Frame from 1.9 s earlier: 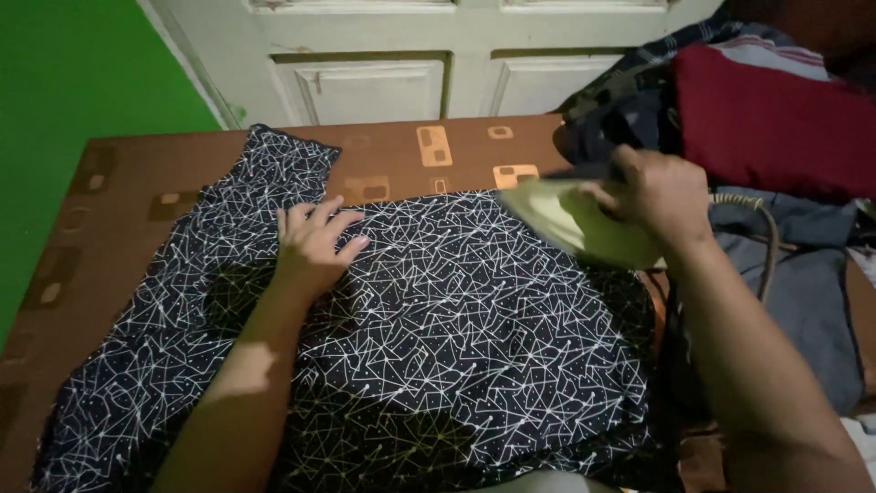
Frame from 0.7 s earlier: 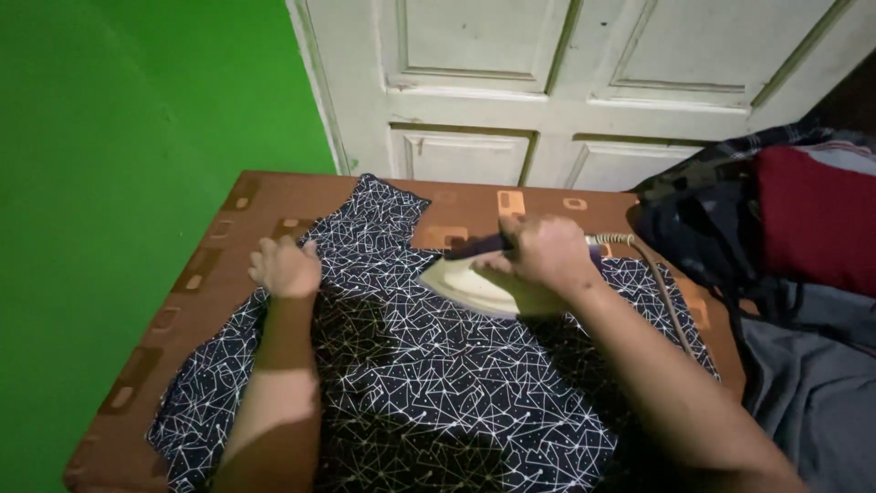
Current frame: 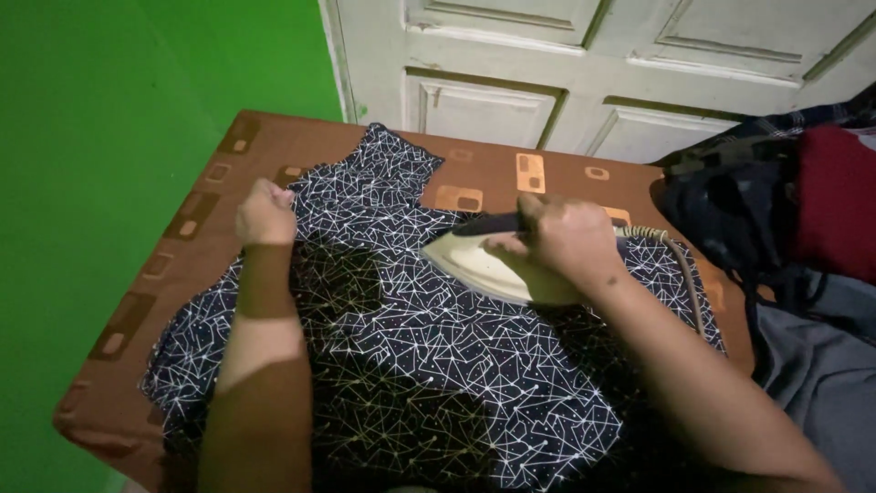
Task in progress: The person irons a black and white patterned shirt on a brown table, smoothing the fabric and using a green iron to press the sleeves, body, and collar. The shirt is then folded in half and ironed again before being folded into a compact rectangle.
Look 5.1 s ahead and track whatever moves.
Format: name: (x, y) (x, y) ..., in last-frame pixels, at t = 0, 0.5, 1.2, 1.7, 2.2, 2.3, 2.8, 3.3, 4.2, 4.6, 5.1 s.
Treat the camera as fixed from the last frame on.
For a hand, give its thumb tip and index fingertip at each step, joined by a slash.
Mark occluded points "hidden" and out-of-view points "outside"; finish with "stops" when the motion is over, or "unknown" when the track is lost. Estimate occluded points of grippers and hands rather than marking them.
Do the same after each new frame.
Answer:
green clothes iron: (517, 259) (518, 247) (676, 272) (672, 290) (615, 271) (608, 263) (545, 253) (508, 246) (406, 155) (417, 140) (429, 154)
left hand: (293, 196)/(287, 202) (296, 195)/(284, 191) (457, 253)/(458, 220) (482, 273)/(487, 232) (476, 262)/(481, 237) (473, 251)/(479, 228) (425, 199)/(445, 187) (309, 200)/(291, 192) (292, 216)/(285, 213) (270, 221)/(281, 213) (267, 214)/(277, 210)
right hand: (501, 250)/(527, 218) (505, 228)/(528, 203) (670, 251)/(709, 239) (656, 271)/(719, 265) (602, 259)/(640, 238) (593, 245)/(631, 227) (529, 239)/(553, 208) (483, 232)/(512, 205) (395, 114)/(400, 114) (379, 116)/(422, 109) (394, 125)/(431, 110)

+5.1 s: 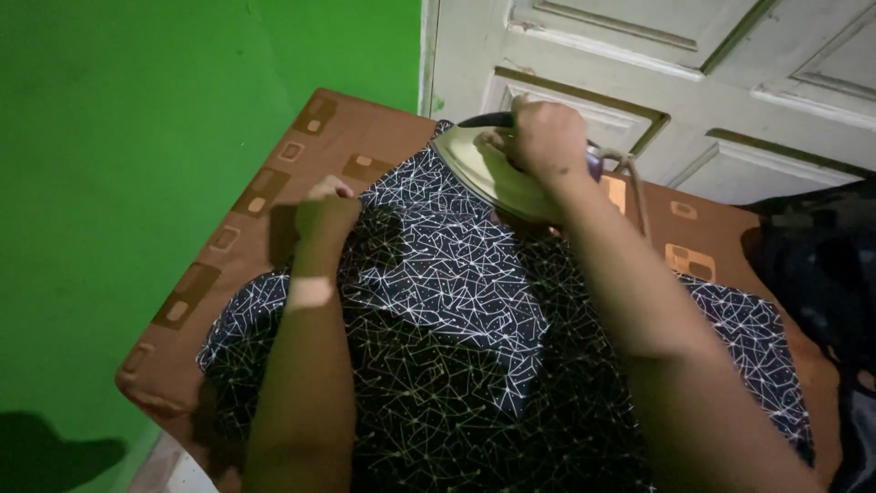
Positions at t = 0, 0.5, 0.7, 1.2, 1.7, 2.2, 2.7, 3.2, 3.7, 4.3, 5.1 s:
green clothes iron: (513, 167) (490, 160) (504, 167) (429, 173) (513, 154) (517, 231) (542, 287) (462, 246) (433, 260) (380, 245) (419, 267)
black and white patterned shirt: (454, 348) (472, 354) (465, 349) (470, 345) (469, 348) (474, 353) (471, 352) (457, 344) (455, 351) (451, 359) (444, 348)
left hand: (344, 205)/(353, 202) (353, 205)/(360, 209) (356, 210)/(358, 212) (345, 201)/(348, 200) (369, 206)/(354, 203) (359, 205)/(347, 192) (407, 180)/(391, 169) (370, 173)/(364, 177) (319, 258)/(310, 257) (243, 198)/(243, 201) (278, 203)/(280, 203)
right hand: (484, 133)/(523, 122) (462, 124)/(498, 116) (489, 149)/(519, 130) (409, 160)/(430, 136) (508, 110)/(518, 114) (495, 201)/(532, 185) (520, 269)/(554, 243) (438, 222)/(466, 197) (420, 224)/(431, 222) (368, 225)/(382, 220) (403, 246)/(424, 231)

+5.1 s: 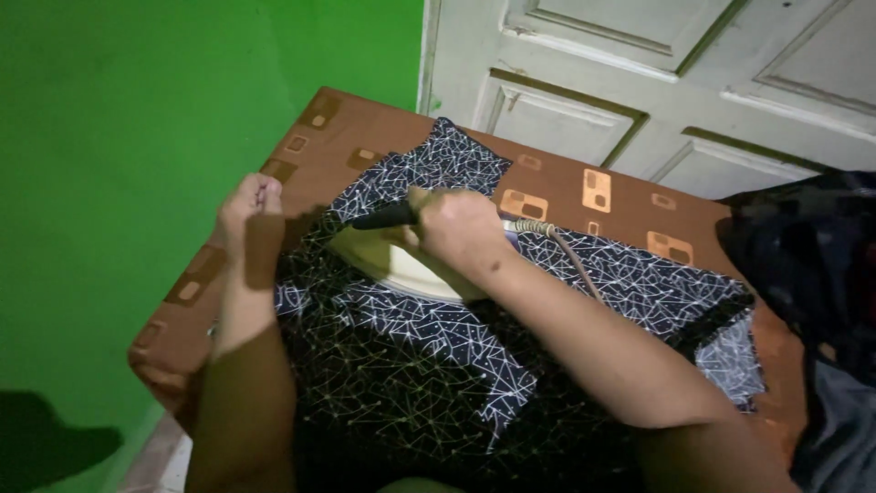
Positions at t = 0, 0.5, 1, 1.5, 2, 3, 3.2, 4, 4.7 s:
green clothes iron: (422, 253) (435, 211) (567, 280) (661, 279) (647, 271) (511, 140) (497, 147) (561, 157) (845, 347)
black and white patterned shirt: (445, 334) (459, 334) (452, 339) (450, 330) (464, 337) (476, 331) stops
left hand: (283, 190)/(285, 191) (308, 192)/(307, 196) (405, 242)/(409, 205) (441, 224)/(440, 201) (470, 201)/(475, 188) (387, 180)/(385, 171) (382, 177)/(381, 167) (461, 190)/(466, 170) (481, 225)/(490, 195)
right hand: (407, 233)/(427, 219) (423, 167)/(433, 172) (519, 250)/(556, 230) (613, 250)/(656, 235) (577, 240)/(609, 222) (481, 113)/(522, 114) (480, 130)/(517, 119) (529, 117)/(561, 118) unknown

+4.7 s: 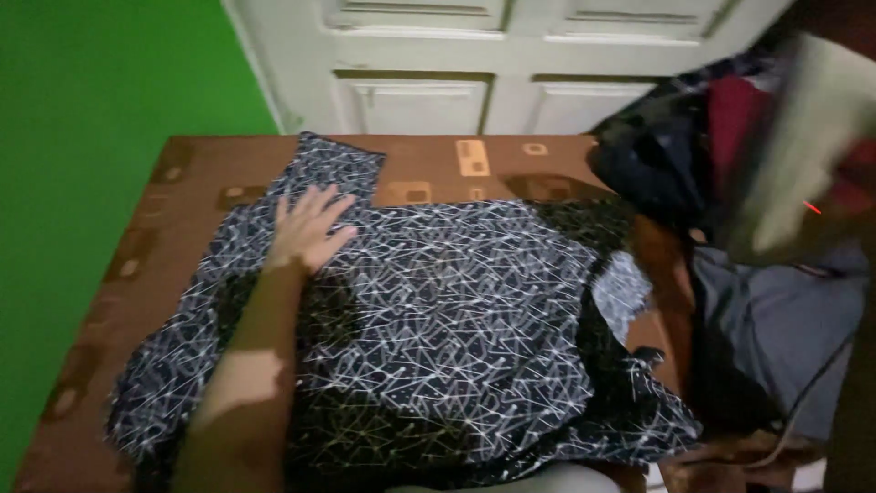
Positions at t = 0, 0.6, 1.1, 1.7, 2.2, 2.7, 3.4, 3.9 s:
green clothes iron: (681, 237) (872, 286) outside stops
black and white patterned shirt: (376, 331) (376, 331) (376, 331) (376, 331) (379, 345) (380, 349) (390, 349) (389, 346)
left hand: (355, 230)/(356, 198) (357, 233)/(356, 205) (436, 278)/(436, 239) (435, 278)/(436, 240) (437, 280)/(437, 240) (441, 281)/(437, 243) (587, 414)/(611, 366) (586, 422)/(615, 368)

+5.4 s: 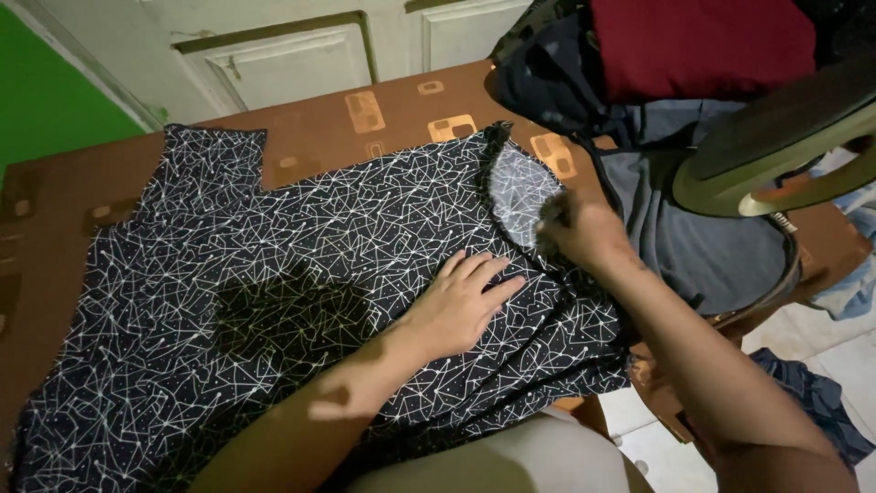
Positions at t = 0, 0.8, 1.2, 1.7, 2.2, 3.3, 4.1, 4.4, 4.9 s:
left hand: (496, 302)/(522, 284) (467, 261)/(465, 226) (440, 179)/(436, 163) (427, 148)/(419, 146) (573, 264)/(597, 253) (485, 301)/(497, 305) (484, 299)/(498, 306) (491, 301)/(501, 306) (552, 269)/(577, 272)
right hand: (535, 236)/(560, 207) (569, 210)/(571, 205) (548, 233)/(563, 220) (613, 267)/(606, 243) (598, 273)/(613, 248) (605, 266)/(612, 229) (590, 222)/(590, 235) (581, 251)/(603, 237) (578, 245)/(571, 207)

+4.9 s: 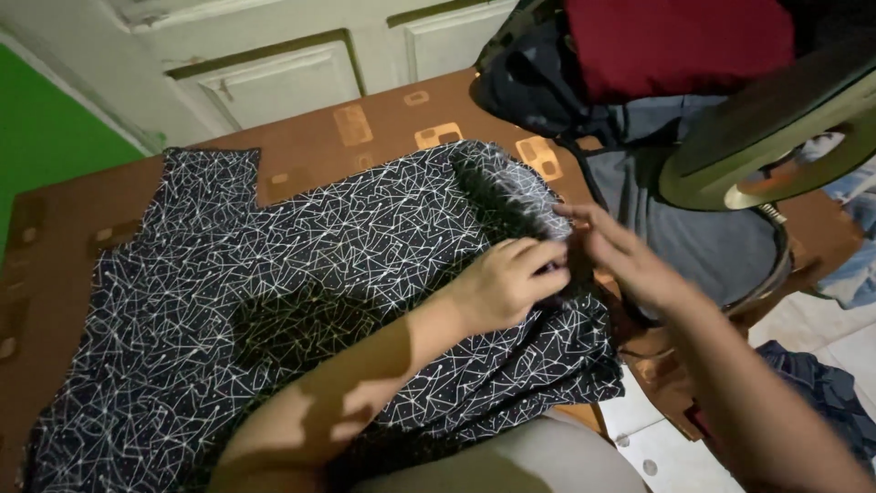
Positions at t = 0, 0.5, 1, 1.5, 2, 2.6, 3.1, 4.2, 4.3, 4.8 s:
green clothes iron: (772, 125) (772, 125) (772, 125) (796, 119) (553, 194) (542, 166) (524, 177) (438, 189) (414, 179) (344, 209)
left hand: (542, 276)/(567, 277) (497, 167)/(491, 143) (564, 280)/(562, 231) (587, 272)/(581, 221) (384, 259)/(382, 260) (323, 232)/(310, 198) (266, 224)/(257, 200) (261, 218)/(252, 197) (251, 210)/(246, 195) (175, 209)/(201, 190)
right hand: (568, 250)/(560, 212) (592, 309)/(614, 253) (825, 203)/outside (815, 159)/(849, 148) (550, 180)/(535, 129) (531, 135)/(531, 108) (533, 144)/(515, 117) (421, 184)/(425, 149) (395, 172)/(404, 139) (316, 184)/(328, 180)

